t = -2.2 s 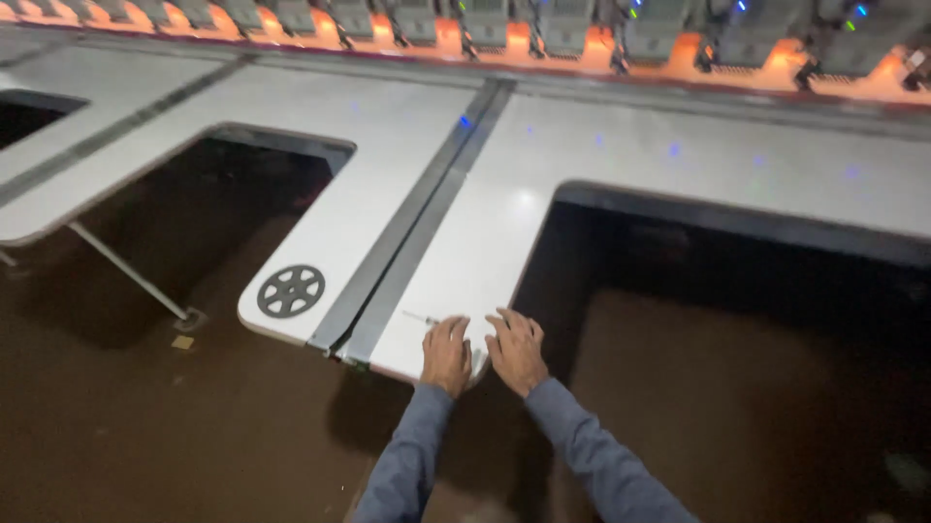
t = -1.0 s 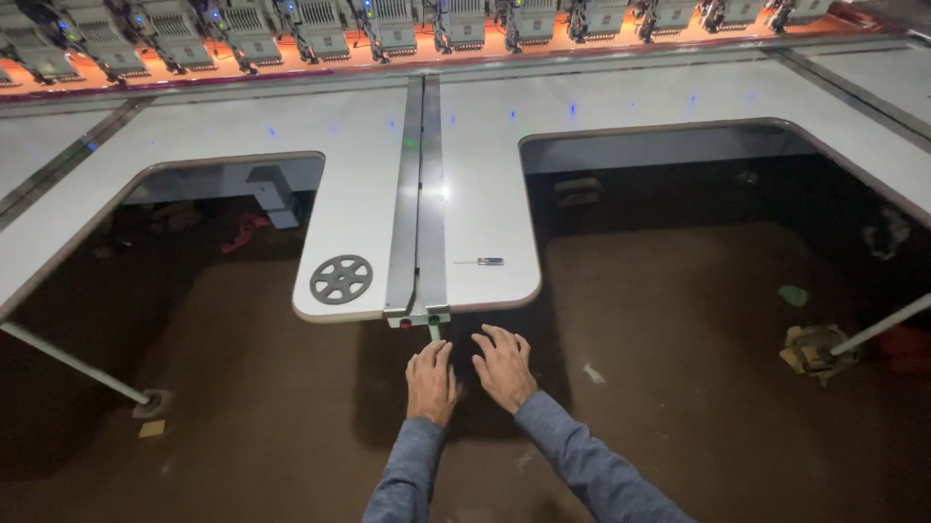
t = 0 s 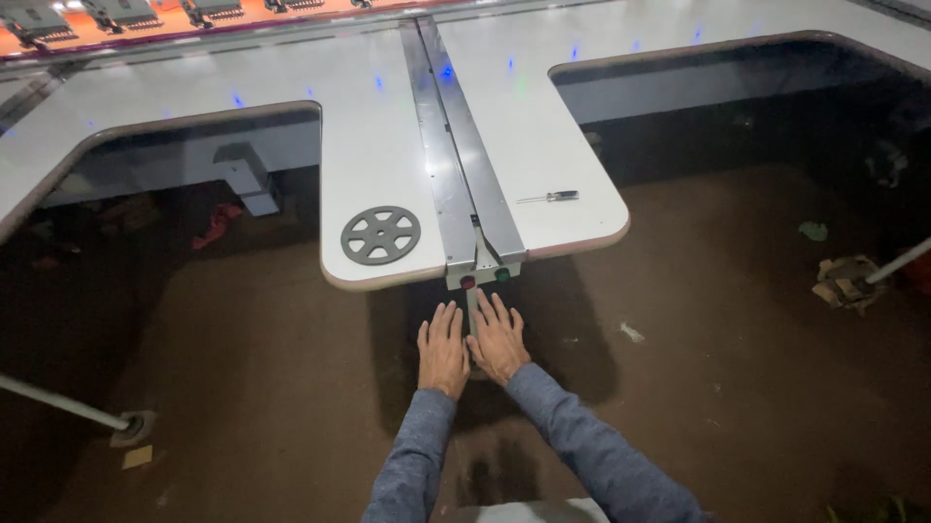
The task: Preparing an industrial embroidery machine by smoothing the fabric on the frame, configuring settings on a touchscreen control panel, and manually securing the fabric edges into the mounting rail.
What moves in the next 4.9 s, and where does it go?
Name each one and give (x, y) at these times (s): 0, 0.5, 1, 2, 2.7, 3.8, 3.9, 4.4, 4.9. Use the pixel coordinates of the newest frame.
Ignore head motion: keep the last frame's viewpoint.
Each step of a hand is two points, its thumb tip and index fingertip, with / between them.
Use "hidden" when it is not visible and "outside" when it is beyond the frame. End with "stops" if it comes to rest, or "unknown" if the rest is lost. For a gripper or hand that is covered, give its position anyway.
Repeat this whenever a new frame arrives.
left hand: (463, 343)/(460, 312) (458, 338)/(455, 308) (453, 334)/(448, 304) (575, 324)/(578, 259) (664, 242)/(677, 196) (693, 93)/(702, 64) (688, 82)/(696, 52) (665, 13)/outside outside
right hand: (468, 338)/(473, 312) (463, 336)/(461, 308) (457, 333)/(457, 305) (597, 277)/(605, 247) (704, 211)/(713, 194) (718, 66)/(721, 56) (710, 53)/(714, 44) outside outside

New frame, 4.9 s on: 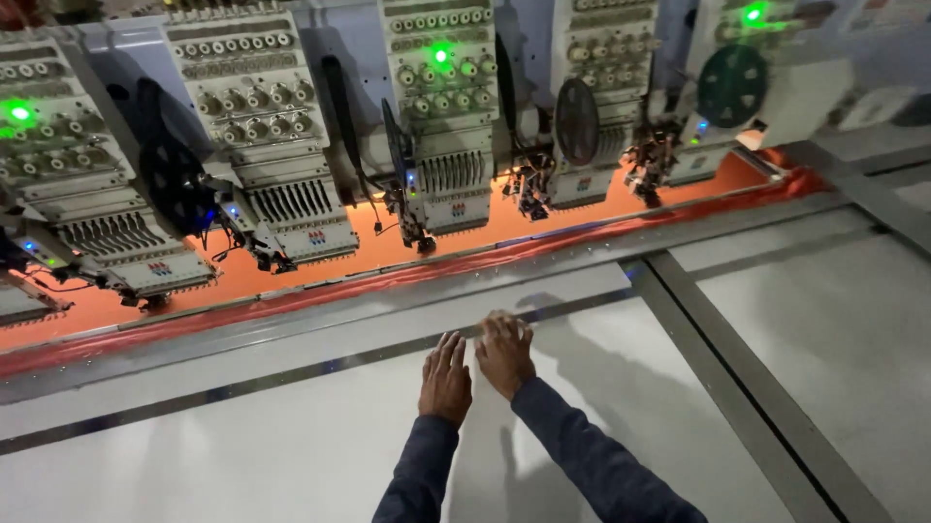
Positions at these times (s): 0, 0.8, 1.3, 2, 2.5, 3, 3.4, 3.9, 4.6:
left hand: (466, 371)/(464, 341) (453, 276)/(458, 260) (448, 273)/(454, 261) (478, 290)/(477, 289) (472, 291)/(478, 291) (470, 271)/(481, 285) (464, 272)/(473, 285) (445, 286)/(447, 278) (452, 287)/(464, 287)
right hand: (476, 341)/(481, 326) (464, 220)/(473, 216) (458, 221)/(474, 215) (475, 331)/(480, 327) (484, 273)/(484, 276) (459, 218)/(460, 219) (454, 214)/(456, 210) (469, 235)/(480, 232) (479, 274)/(479, 267)

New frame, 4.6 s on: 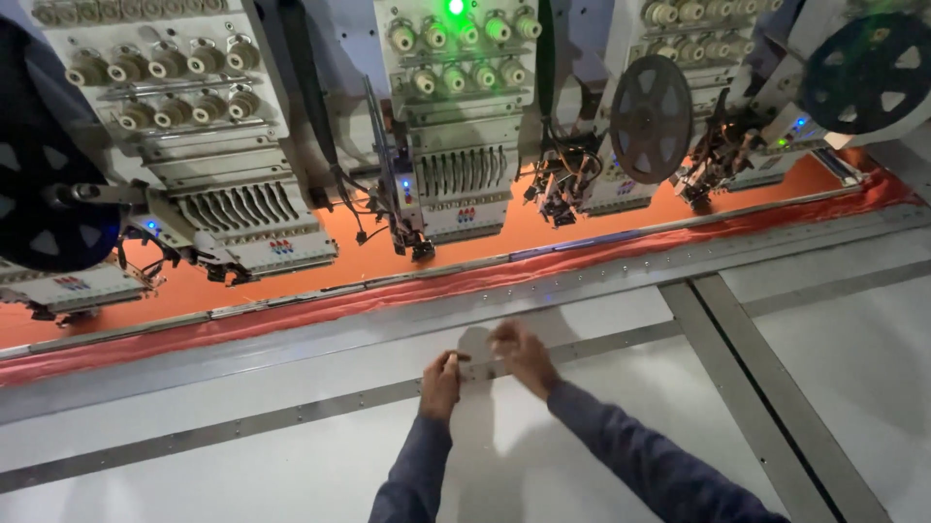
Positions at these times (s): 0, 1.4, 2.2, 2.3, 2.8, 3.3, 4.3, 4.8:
thin white thread: hidden (453, 346) (456, 352) (447, 354) (435, 358) (430, 339) (429, 344) (462, 295)
left hand: (454, 359)/(470, 358) (439, 392)/(455, 392) (455, 409)/(474, 400) (446, 415)/(464, 410) (428, 397)/(446, 399) (423, 377)/(440, 376) (426, 370)/(439, 369) (463, 290)/(472, 289)
right hand: (493, 347)/(493, 336) (453, 245)/(481, 242) (479, 386)/(470, 382) (492, 333)/(483, 319) (442, 243)/(455, 240) (436, 235)/(444, 226) (450, 245)/(468, 239) (470, 323)/(472, 314)

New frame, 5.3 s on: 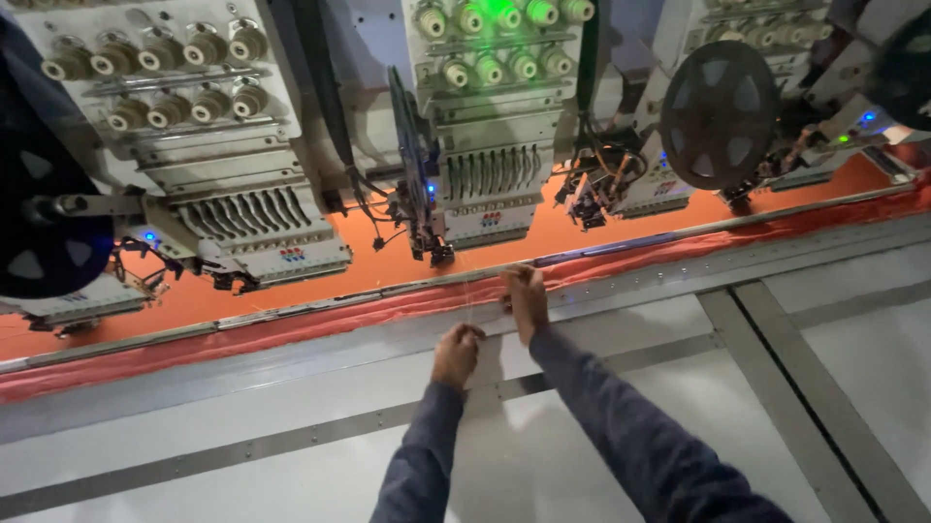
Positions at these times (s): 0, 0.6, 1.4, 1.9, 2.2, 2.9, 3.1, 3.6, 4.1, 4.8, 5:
thin white thread: (470, 311) (471, 337) (487, 331) (511, 402) (507, 373) (504, 385) (501, 390) (504, 376) (502, 389) (502, 387) (496, 397)
left hand: (471, 335)/(484, 334) (474, 366)/(487, 368) (485, 355)/(498, 348) (526, 457)/(533, 453) (492, 341)/(511, 346) (495, 377)/(510, 370) (491, 382)/(508, 374) (490, 382)/(507, 381) (489, 396)/(505, 395) (489, 394)/(506, 397) (480, 405)/(497, 404)
right hand: (504, 272)/(511, 269) (458, 252)/(477, 246) (497, 419)/(500, 396) (504, 329)/(492, 334) (514, 394)/(503, 398) (503, 250)/(509, 256) (501, 262)/(509, 270) (502, 236)/(503, 236) (492, 259)/(501, 258) (495, 253)/(488, 239) (497, 262)/(493, 264)

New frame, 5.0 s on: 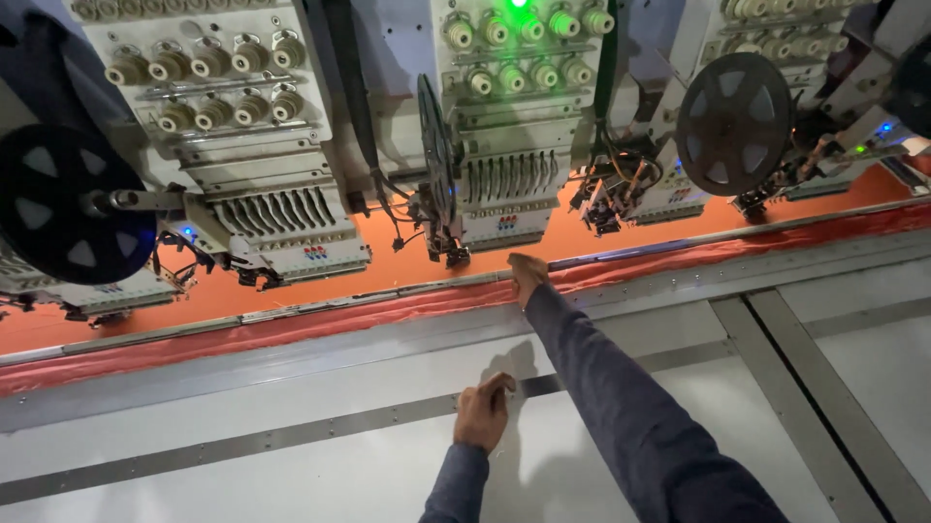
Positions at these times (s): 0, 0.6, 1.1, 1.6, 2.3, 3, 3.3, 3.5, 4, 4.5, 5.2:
thin white thread: (511, 385) (516, 373) (510, 385) (517, 382) (514, 384) (507, 369) (505, 386) (506, 387) (490, 424) (474, 511) outside
left hand: (495, 392)/(511, 391) (501, 382)/(515, 386) (495, 404)/(512, 401) (500, 403)/(516, 407) (498, 407)/(514, 413) (495, 385)/(508, 392) (492, 408)/(507, 406) (491, 408)/(504, 413) (479, 415)/(492, 410) (445, 486)/(466, 476) outside
right hand: (513, 260)/(509, 262) (494, 238)/(490, 242) (504, 263)/(522, 267) (496, 253)/(487, 256) (505, 282)/(498, 279) (479, 236)/(481, 239) (482, 247)/(478, 241) (490, 252)/(481, 245) (481, 377)/(453, 408) outside outside

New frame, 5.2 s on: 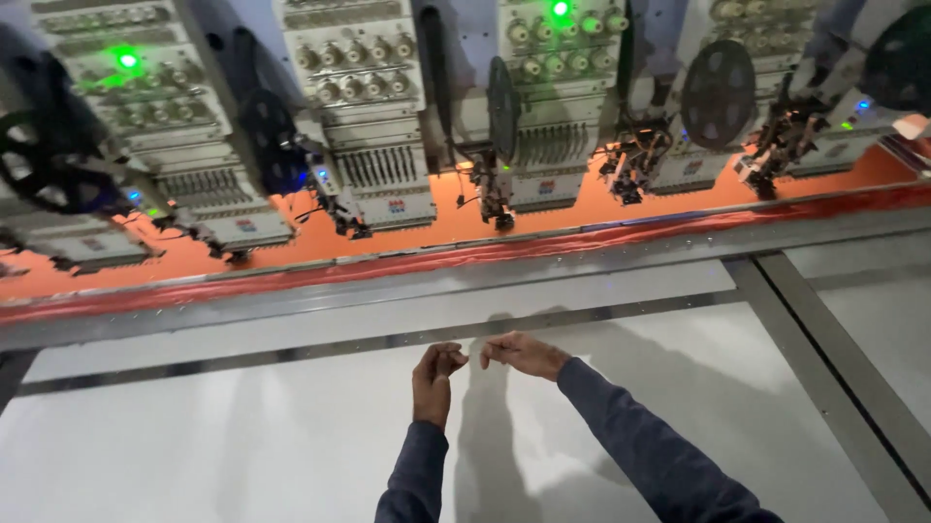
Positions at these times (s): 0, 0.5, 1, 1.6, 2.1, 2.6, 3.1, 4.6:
thin white thread: (468, 353) (434, 489) outside outside outside hidden hidden hidden
left hand: (443, 355)/(459, 348) (423, 492)/(430, 486) outside outside outside outside outside (54, 300)/(59, 293)
right hand: (480, 347)/(485, 366) (429, 428)/(425, 452) outside outside outside outside outside (110, 259)/(111, 242)

